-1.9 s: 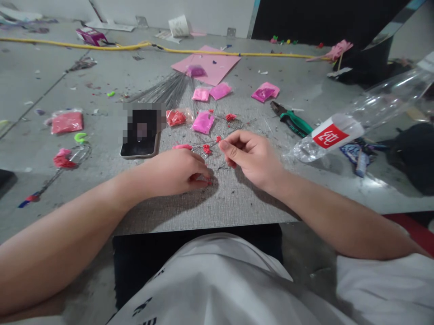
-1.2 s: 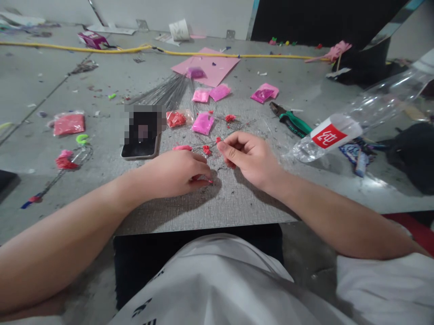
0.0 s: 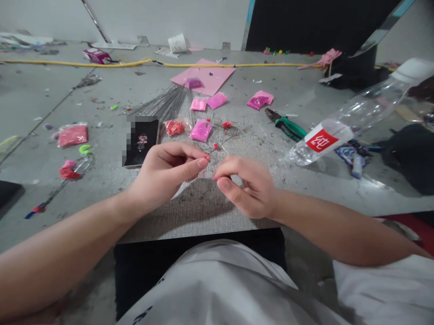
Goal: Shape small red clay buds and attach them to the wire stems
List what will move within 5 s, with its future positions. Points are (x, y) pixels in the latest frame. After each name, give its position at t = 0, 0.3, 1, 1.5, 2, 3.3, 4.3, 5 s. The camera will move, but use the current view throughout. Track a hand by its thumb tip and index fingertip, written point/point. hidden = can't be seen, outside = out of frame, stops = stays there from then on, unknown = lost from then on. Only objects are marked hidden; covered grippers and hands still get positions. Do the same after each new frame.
small red clay bud: (207, 159) (209, 162) (212, 164) (215, 164) (214, 165) (214, 168) (214, 185) (214, 189)
left hand: (210, 166)/(207, 160) (213, 168)/(209, 165) (217, 171)/(212, 168) (217, 170)/(215, 166) (217, 172)/(213, 168) (215, 177)/(215, 171) (211, 191)/(219, 185) (212, 197)/(224, 190)
right hand: (218, 186)/(217, 189) (220, 192)/(216, 187) (221, 179)/(216, 184) (220, 174)/(214, 179) (216, 174)/(209, 177) (216, 180)/(211, 180) (211, 194)/(219, 199) (209, 202)/(219, 200)

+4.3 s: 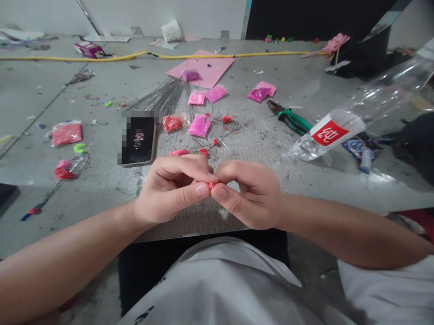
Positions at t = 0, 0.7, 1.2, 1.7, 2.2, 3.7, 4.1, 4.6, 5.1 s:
red clay lump: (179, 153) (179, 153) hidden hidden hidden (178, 141) (193, 148) (196, 158) (192, 155)
small red clay bud: (212, 185) (212, 190) (209, 186) (208, 188) (210, 174) (205, 181) stops
left hand: (209, 192)/(218, 186) (209, 198)/(223, 191) (213, 199)/(215, 190) (213, 198)/(213, 192) (211, 186)/(211, 182) (187, 146)/(176, 147) (203, 159)/(199, 152) (204, 168)/(204, 162) (201, 160)/(202, 157)
right hand: (209, 195)/(218, 200) (206, 205)/(218, 201) (207, 203)/(217, 197) (208, 201)/(216, 198) (231, 155)/(224, 164) (222, 150)/(220, 149) (211, 158)/(212, 156) (212, 162)/(210, 162) (220, 151)/(225, 162)

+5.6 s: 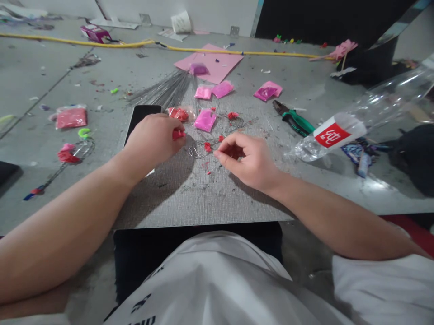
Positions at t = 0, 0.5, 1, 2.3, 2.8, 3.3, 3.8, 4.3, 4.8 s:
small red clay bud: (208, 172) (208, 172) (208, 172) (208, 172) (208, 172) (211, 172) (213, 171) (214, 153) (217, 158)
left hand: (186, 137)/(182, 134) (204, 140)/(202, 142) (212, 163)/(210, 169) (216, 160)/(211, 166) (203, 165)/(211, 168) unknown
right hand: (215, 155)/(220, 157) (214, 155)/(217, 158) (215, 166)/(204, 159) (213, 164)/(214, 153) (217, 153)/(221, 151) (215, 150)/(223, 151) (220, 143)/(228, 150) (223, 176)/(225, 173) (223, 171)/(223, 171)

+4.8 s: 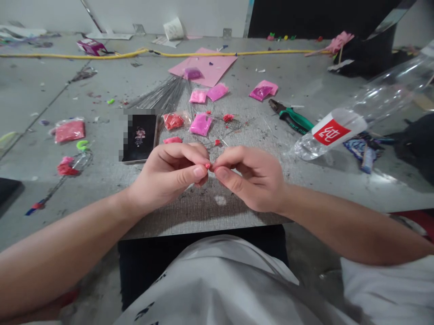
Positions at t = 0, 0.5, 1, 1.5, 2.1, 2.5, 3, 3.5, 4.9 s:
small red clay bud: (207, 166) (209, 164) (209, 165) (210, 167) (208, 171) (210, 176) (211, 180) stops
left hand: (208, 173)/(210, 170) (211, 172)/(208, 165) (208, 175)/(206, 167) (209, 178)/(208, 170) (210, 182)/(209, 176) (212, 186)/(212, 184) (214, 192)/(216, 189) stops
right hand: (216, 178)/(215, 179) (214, 177)/(211, 176) (213, 177)/(211, 174) (213, 177)/(211, 176) (207, 184)/(212, 178) (208, 191)/(218, 186) (208, 195)/(221, 191) (209, 197)/(220, 190) (206, 202)/(219, 190)

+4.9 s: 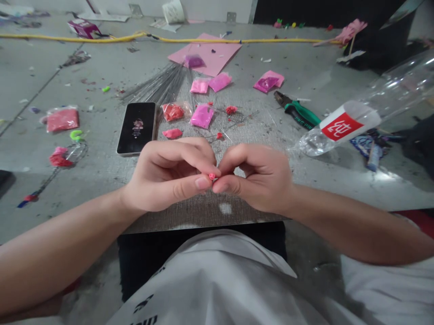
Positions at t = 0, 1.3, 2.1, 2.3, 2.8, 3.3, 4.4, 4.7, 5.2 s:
red clay lump: (172, 134) (174, 134) (201, 151) (202, 151) (179, 130) hidden (173, 128) (175, 130) (176, 132)
left hand: (219, 187)/(219, 186) (187, 140)/(180, 133) (208, 155)/(211, 152) (209, 157)/(216, 150) (188, 134)/(187, 131) (204, 139)/(200, 144) (213, 160)/(206, 169) (210, 161)/(204, 168) (208, 149)/(200, 157)
right hand: (210, 197)/(223, 186) (224, 136)/(227, 146) (213, 151)/(212, 152) (215, 152)/(214, 153) (220, 145)/(220, 151) (212, 155)/(213, 158) (212, 164)/(207, 161) (208, 170)/(212, 156) (213, 156)/(213, 149)

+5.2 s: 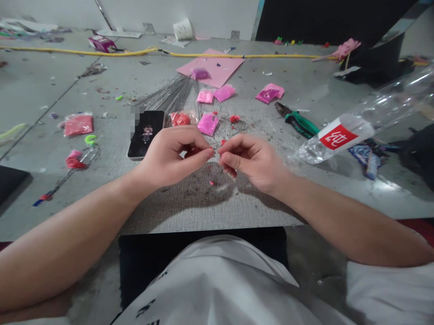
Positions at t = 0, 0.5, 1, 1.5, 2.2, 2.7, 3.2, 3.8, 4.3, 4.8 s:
red clay lump: (185, 138) (185, 139) (212, 147) (213, 148) (210, 149) (189, 134) (184, 138) hidden hidden (187, 138)
left hand: (215, 154)/(207, 162) (186, 146)/(188, 135) (211, 156)/(209, 148) (213, 157)/(213, 149) (209, 157)/(208, 152) (192, 142)/(189, 138) (191, 143)/(183, 142) (213, 151)/(211, 153) (219, 161)/(218, 168) (220, 166)/(218, 171)
right hand: (220, 161)/(220, 154) (219, 159)/(224, 155) (222, 150)/(218, 148) (221, 149)/(219, 151) (231, 144)/(237, 155) (215, 157)/(220, 159) (220, 151)/(216, 153) (221, 152)/(217, 150) (225, 154)/(220, 160) (220, 167)/(215, 167)

